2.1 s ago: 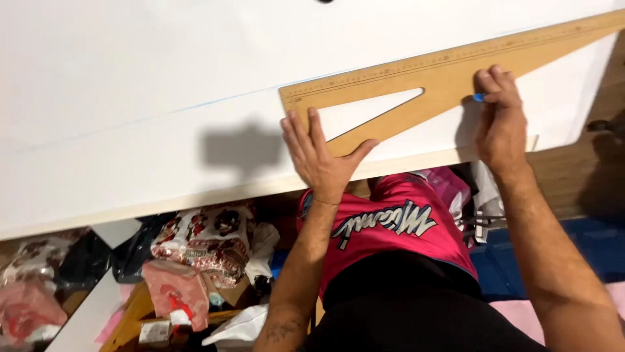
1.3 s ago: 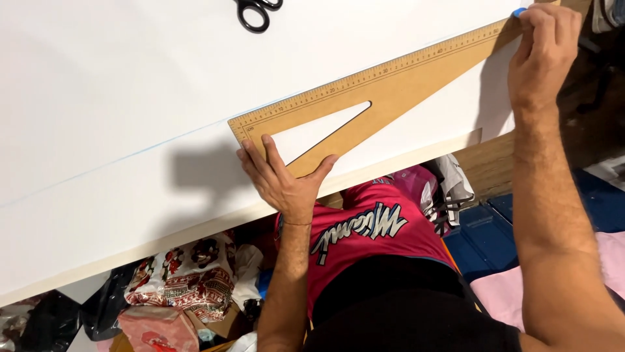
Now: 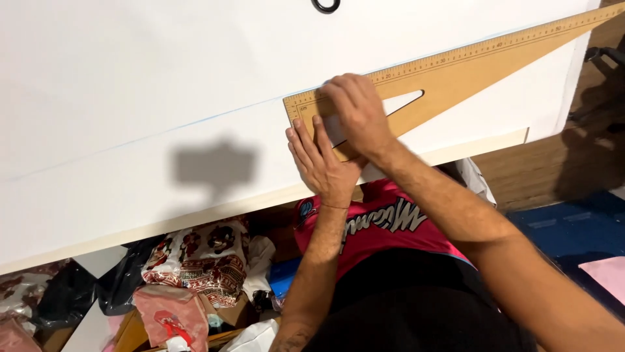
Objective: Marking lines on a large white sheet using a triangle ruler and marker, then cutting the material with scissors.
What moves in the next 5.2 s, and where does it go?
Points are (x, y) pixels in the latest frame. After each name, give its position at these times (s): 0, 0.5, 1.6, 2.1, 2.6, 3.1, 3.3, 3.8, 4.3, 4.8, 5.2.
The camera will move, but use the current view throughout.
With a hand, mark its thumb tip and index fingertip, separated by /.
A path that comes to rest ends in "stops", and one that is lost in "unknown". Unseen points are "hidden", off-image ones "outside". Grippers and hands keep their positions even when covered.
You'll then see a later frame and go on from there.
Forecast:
wooden triangle ruler: (436, 84) (419, 84) (200, 240) (68, 282) (26, 248) outside outside stops
blue marking chalk: (455, 69) (423, 95) (213, 246) (79, 260) (9, 261) outside outside (6, 243) (5, 244) outside outside
left hand: (369, 136)/(316, 117) (382, 147)/(319, 123) (143, 298)/(149, 281) outside/(35, 346) outside/(13, 267) outside outside outside outside outside outside
right hand: (329, 94)/(321, 89) (439, 90)/(430, 74) (214, 253)/(212, 233) (83, 264)/(71, 253) (12, 264)/(4, 254) outside outside (8, 245)/(5, 242) (6, 249)/(5, 242) outside outside

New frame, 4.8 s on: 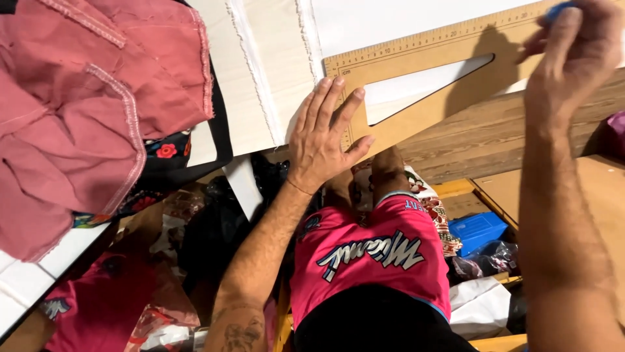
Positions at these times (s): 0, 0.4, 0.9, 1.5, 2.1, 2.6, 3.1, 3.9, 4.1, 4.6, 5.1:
wooden triangle ruler: (503, 46) (524, 41) (526, 40) (531, 40) (534, 33) (521, 36) (606, 2) outside outside outside outside
blue marking chalk: (560, 11) (434, 21) (430, 22) (435, 17) (489, 21) (544, 24) outside outside outside outside hidden
left hand: (373, 135)/(360, 91) (381, 140)/(360, 90) (390, 142)/(362, 90) (392, 140)/(364, 89) (393, 142)/(365, 88) (430, 131)/(409, 79) (494, 109)/(471, 47) (490, 112)/(468, 49) (491, 108)/(468, 49) (488, 113)/(464, 52) (494, 105)/(473, 46)
right hand: (576, 11)/(566, 7) (434, 18)/(439, 19) (436, 14)/(439, 13) outside/(450, 17) (446, 15)/(449, 19) (555, 27)/(559, 15) outside outside outside outside outside

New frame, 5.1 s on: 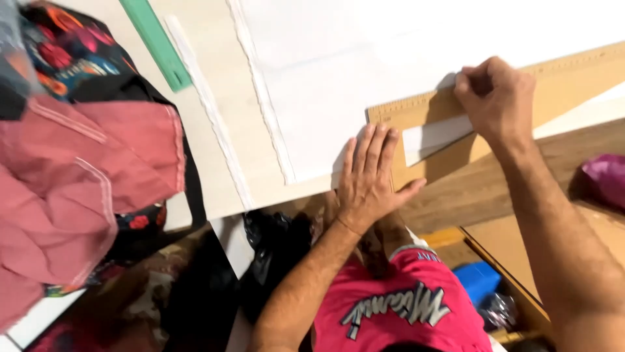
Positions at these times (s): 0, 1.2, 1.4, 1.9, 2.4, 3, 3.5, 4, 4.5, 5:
wooden triangle ruler: (545, 90) (608, 68) (606, 68) outside outside outside outside outside (603, 70) outside
blue marking chalk: hidden (612, 49) (612, 46) (583, 36) (560, 46) (564, 43) (552, 46) (578, 44) (606, 42) outside
left hand: (424, 176)/(395, 130) (511, 158)/(500, 104) (509, 158)/(502, 102) (508, 156)/(501, 101) (505, 158)/(498, 101) (507, 159)/(498, 101) (506, 157)/(496, 101) (507, 156)/(496, 101) (503, 163)/(497, 104) (594, 149)/(593, 79)
right hand: (460, 77)/(466, 76) (620, 51)/(622, 44) (614, 41)/(624, 43) (591, 31)/(590, 36) (564, 41)/(565, 46) (569, 37)/(572, 42) (558, 43)/(564, 47) (558, 38)/(563, 35) (613, 36)/(621, 38) outside

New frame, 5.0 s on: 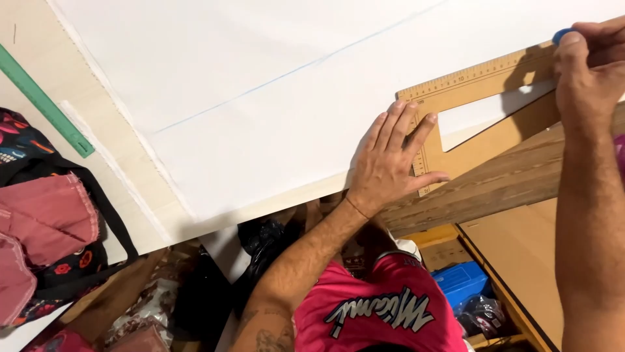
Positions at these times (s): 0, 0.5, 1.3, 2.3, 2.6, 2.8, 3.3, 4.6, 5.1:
wooden triangle ruler: (547, 70) (551, 64) (535, 73) (620, 55) outside outside outside outside outside
blue marking chalk: (562, 36) (565, 32) (537, 32) (543, 43) (545, 46) (582, 36) outside outside outside
left hand: (449, 182)/(432, 115) (456, 184)/(437, 114) (452, 184)/(434, 115) (455, 181)/(440, 111) (457, 186)/(442, 116) (483, 188)/(478, 107) (538, 151)/(551, 74) (538, 146)/(546, 72) (537, 144)/(543, 68)
right hand: (572, 35)/(580, 31) (578, 26)/(585, 28) (543, 24)/(538, 27) (511, 42)/(520, 42) (555, 39)/(559, 40) (594, 28)/(597, 26) outside outside outside

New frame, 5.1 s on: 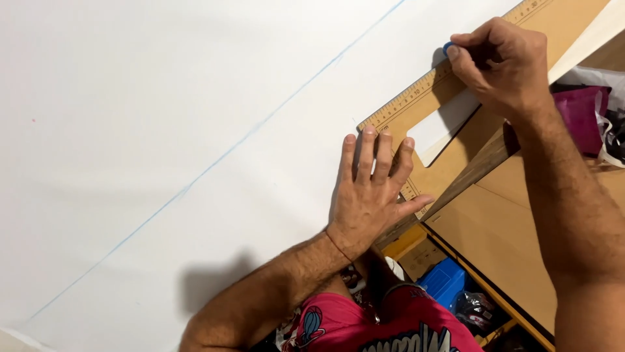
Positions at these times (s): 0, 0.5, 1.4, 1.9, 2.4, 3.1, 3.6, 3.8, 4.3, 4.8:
wooden triangle ruler: (469, 98) (456, 91) (524, 44) (576, 11) (570, 2) (577, 1) (555, 18) (553, 18) (548, 21) outside
blue marking chalk: (448, 48) (447, 48) outside hidden hidden outside outside outside outside outside
left hand: (436, 200)/(408, 139) (436, 198)/(409, 138) (456, 200)/(445, 123) (486, 173)/(493, 95) (489, 177)/(504, 95) (491, 182)/(513, 95) (490, 181)/(511, 96) (489, 182)/(512, 94) (488, 184)/(509, 98) (508, 181)/(525, 86)
right hand: (453, 43)/(460, 46) (449, 42)/(461, 46) outside unknown

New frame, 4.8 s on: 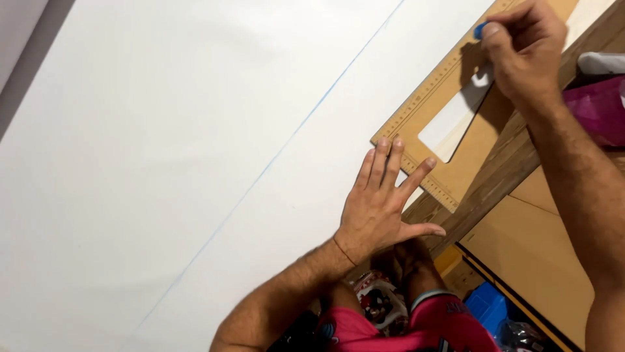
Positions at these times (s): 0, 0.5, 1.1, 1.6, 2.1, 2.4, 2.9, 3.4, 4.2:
wooden triangle ruler: (483, 59) (509, 37) (510, 39) (495, 56) (484, 67) outside outside (524, 27) (529, 24)
blue marking chalk: (480, 31) (508, 15) (507, 7) (483, 22) (468, 31) (473, 28) (482, 22) outside hidden
left hand: (443, 240)/(430, 158) (473, 208)/(454, 137) (475, 209)/(459, 133) (472, 208)/(458, 135) (472, 209)/(459, 133) (476, 209)/(466, 134) (477, 207)/(467, 133) (487, 197)/(472, 118) (493, 190)/(477, 115)
right hand: (489, 21)/(493, 20) (526, 9)/(522, 38) outside/(519, 9) (483, 19)/(489, 13) (478, 27)/(480, 26) (469, 48)/(475, 34) (487, 24)/(486, 20) outside outside

